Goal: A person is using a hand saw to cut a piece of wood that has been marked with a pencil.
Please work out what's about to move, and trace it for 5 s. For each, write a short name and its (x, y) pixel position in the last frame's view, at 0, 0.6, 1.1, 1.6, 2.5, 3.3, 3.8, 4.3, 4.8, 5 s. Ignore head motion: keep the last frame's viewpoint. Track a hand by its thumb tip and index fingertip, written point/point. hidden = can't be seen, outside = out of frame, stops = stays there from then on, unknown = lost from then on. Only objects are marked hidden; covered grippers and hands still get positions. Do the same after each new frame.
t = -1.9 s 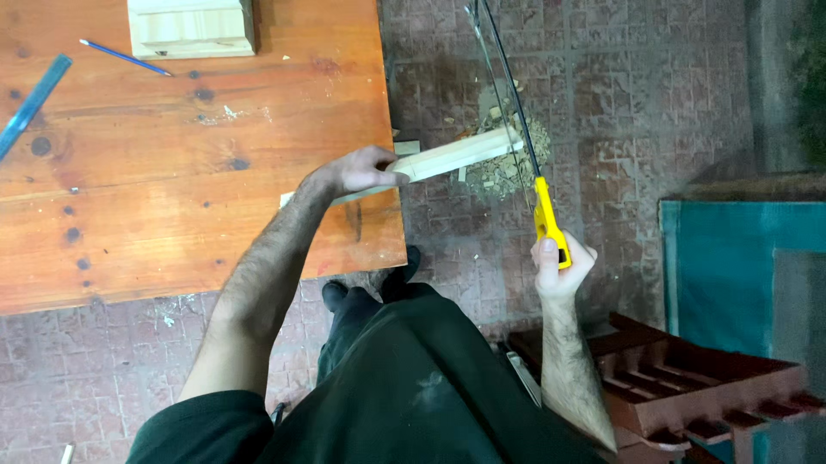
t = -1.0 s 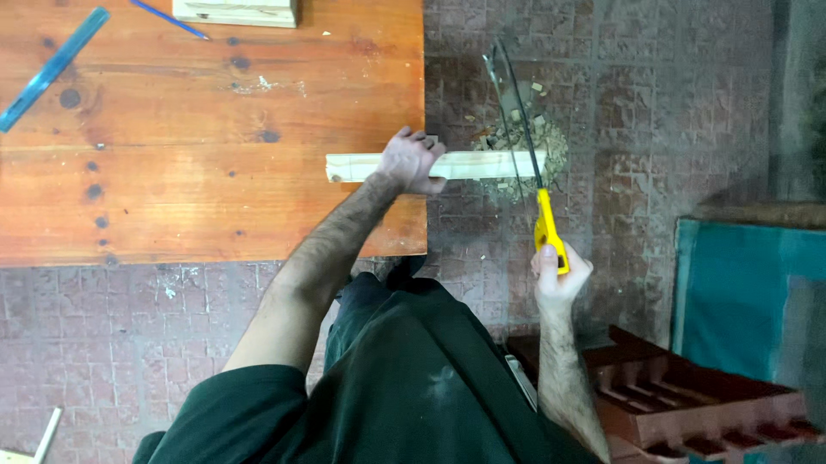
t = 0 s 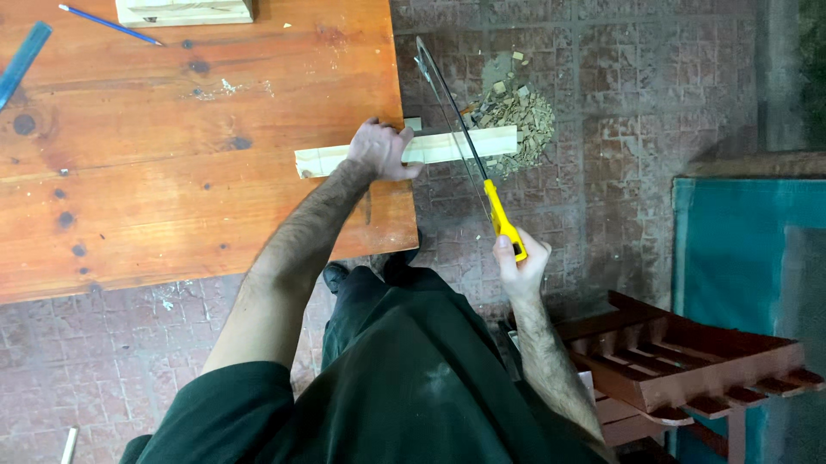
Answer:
hacksaw with yellow handle: (470, 152) (461, 149) (455, 151) (433, 158) (426, 131) (424, 131) (427, 154) (428, 165) stops
right hand: (497, 234)/(499, 256) (493, 231)/(497, 252) (479, 234)/(481, 254) (452, 243)/(442, 264) (437, 211)/(427, 239) (438, 211)/(428, 241) (443, 232)/(430, 256) (440, 246)/(430, 268) (444, 247)/(429, 267) (439, 242)/(426, 266)

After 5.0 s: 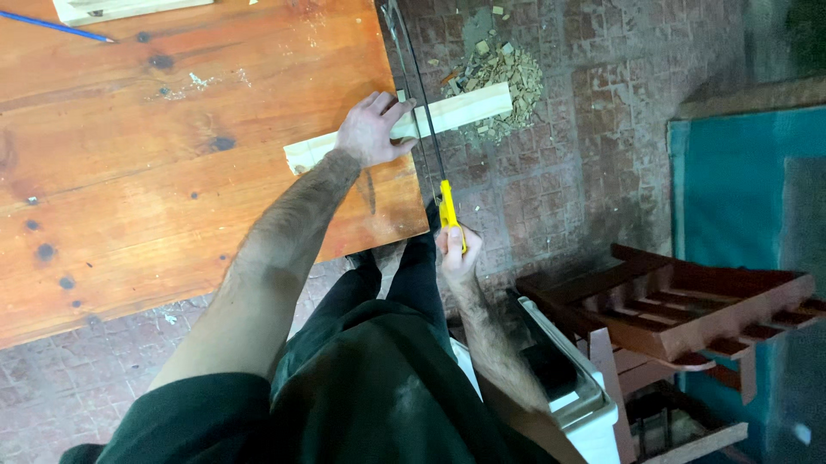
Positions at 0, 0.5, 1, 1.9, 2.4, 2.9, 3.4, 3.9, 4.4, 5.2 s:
hacksaw with yellow handle: (429, 139) (418, 89) (428, 140) (440, 169) (435, 174) (427, 101) (425, 130) (426, 127) (414, 97) (432, 121)
long pale wood strip: (399, 126) (398, 127) (400, 128) (408, 139) (406, 141) (408, 140) (406, 139) (405, 144) stops
left hand: (414, 141)/(409, 108) (412, 145)/(399, 113) (414, 141)/(401, 115) (414, 159)/(407, 128) (416, 156)/(408, 126) (414, 158)/(401, 131) (417, 158)/(402, 131) (411, 162)/(403, 136) (417, 166)/(402, 138) (411, 163)/(403, 141)
right hand: (453, 223)/(442, 250) (443, 171)/(432, 204) (454, 224)/(441, 251) (470, 256)/(458, 279) (468, 258)/(451, 278) (449, 180)/(436, 209) (452, 224)/(468, 214) (450, 205)/(454, 182) (433, 151)/(434, 129) (456, 187)/(459, 169)

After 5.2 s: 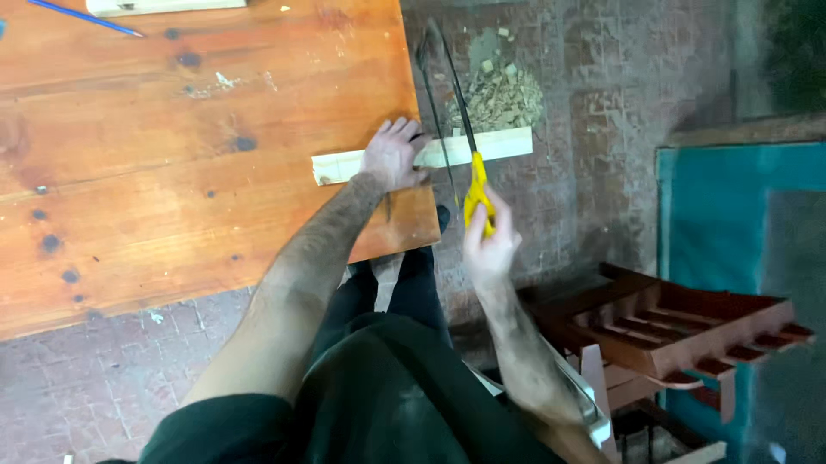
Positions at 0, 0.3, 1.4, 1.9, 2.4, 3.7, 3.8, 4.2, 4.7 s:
hacksaw with yellow handle: (460, 131) (449, 108) (455, 118) (456, 151) (454, 182) (465, 155) stops
left hand: (428, 170)/(421, 148) (428, 170)/(419, 145) (427, 172)/(422, 148) (430, 168)/(422, 140) (431, 160)/(419, 132) (428, 168)/(422, 137) (421, 166)/(418, 137) (414, 175)/(409, 145) (422, 186)/(424, 154)
right hand: (479, 196)/(482, 179) (461, 185)/(465, 165) (459, 207)/(458, 188) (463, 239)/(469, 226) (461, 259)/(468, 247) (486, 246)/(509, 219) (480, 241)/(494, 218) (497, 194)/(494, 175) (492, 188)/(485, 168)

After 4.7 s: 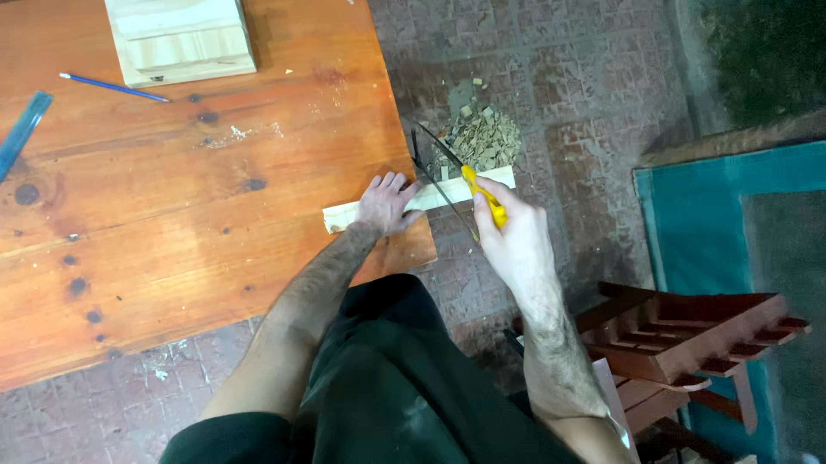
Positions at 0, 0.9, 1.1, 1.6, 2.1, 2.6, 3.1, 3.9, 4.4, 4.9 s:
hacksaw with yellow handle: (453, 174) (461, 176) (460, 179) (438, 157) (432, 140) (429, 133) (430, 140) (438, 157) (428, 131) (429, 140)
right hand: (480, 198)/(472, 182) (495, 205)/(493, 188) (486, 207)/(486, 194) (458, 194)/(461, 184) (450, 192)/(455, 181) (450, 178)/(454, 168) (445, 172)/(448, 164) (457, 199)/(464, 192) (453, 175)/(459, 172) (445, 168)/(448, 161)

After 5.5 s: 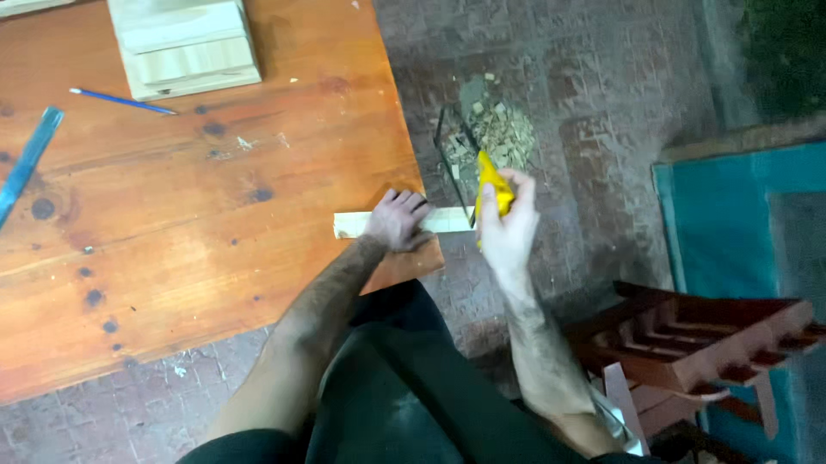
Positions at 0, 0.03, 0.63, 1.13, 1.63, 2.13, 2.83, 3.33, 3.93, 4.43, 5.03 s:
hacksaw with yellow handle: (471, 161) (478, 157) (529, 161) (516, 178) (521, 187) (489, 198) (459, 202) (460, 209) (457, 204) (457, 187) (440, 176)
long pale wood strip: (430, 220) (432, 219) (422, 202) (411, 199) (421, 189) stops
left hand: (435, 239)/(423, 216) (436, 240)/(423, 218) (414, 210)/(412, 189) (412, 216)/(407, 199) (410, 191)/(413, 181) (420, 208)/(412, 177) (425, 199)/(419, 170) (425, 196)/(420, 170) (424, 199)/(425, 169) (423, 200)/(420, 172) (425, 203)/(414, 180)
right hand: (488, 188)/(497, 176) (495, 189)/(505, 176) (576, 222)/(560, 247) (567, 245)/(545, 267) (564, 257)/(544, 284) (534, 261)/(510, 287) (489, 278)/(483, 284) (492, 291)/(485, 300) (493, 285)/(480, 297) (489, 251)/(488, 258) (457, 232)/(461, 210)

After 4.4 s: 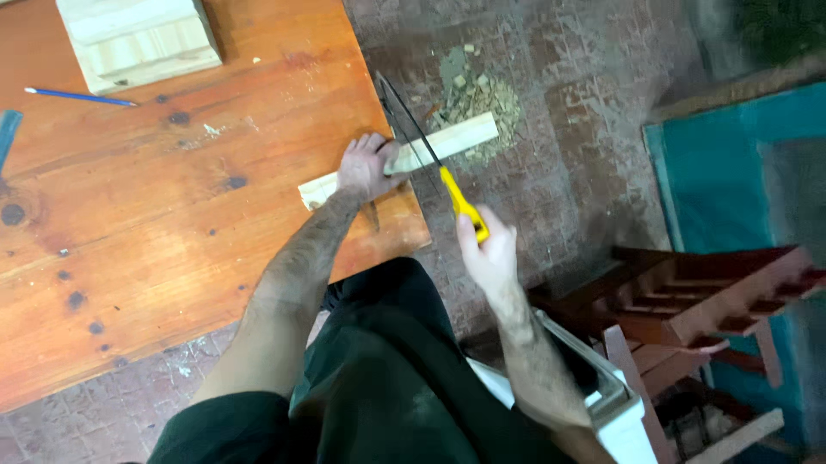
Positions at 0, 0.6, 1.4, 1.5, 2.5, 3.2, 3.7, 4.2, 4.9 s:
hacksaw with yellow handle: (430, 157) (409, 146) (406, 118) (405, 119) (390, 89) (423, 158) (433, 170) (436, 177) (439, 208)
right hand: (467, 220)/(468, 227) (431, 202)/(434, 180) (432, 156)/(434, 142) (431, 159)/(433, 145) (415, 146)/(420, 133) (458, 230)/(465, 211) (467, 242)/(453, 266) (472, 249)/(452, 276) (476, 280)/(456, 297)

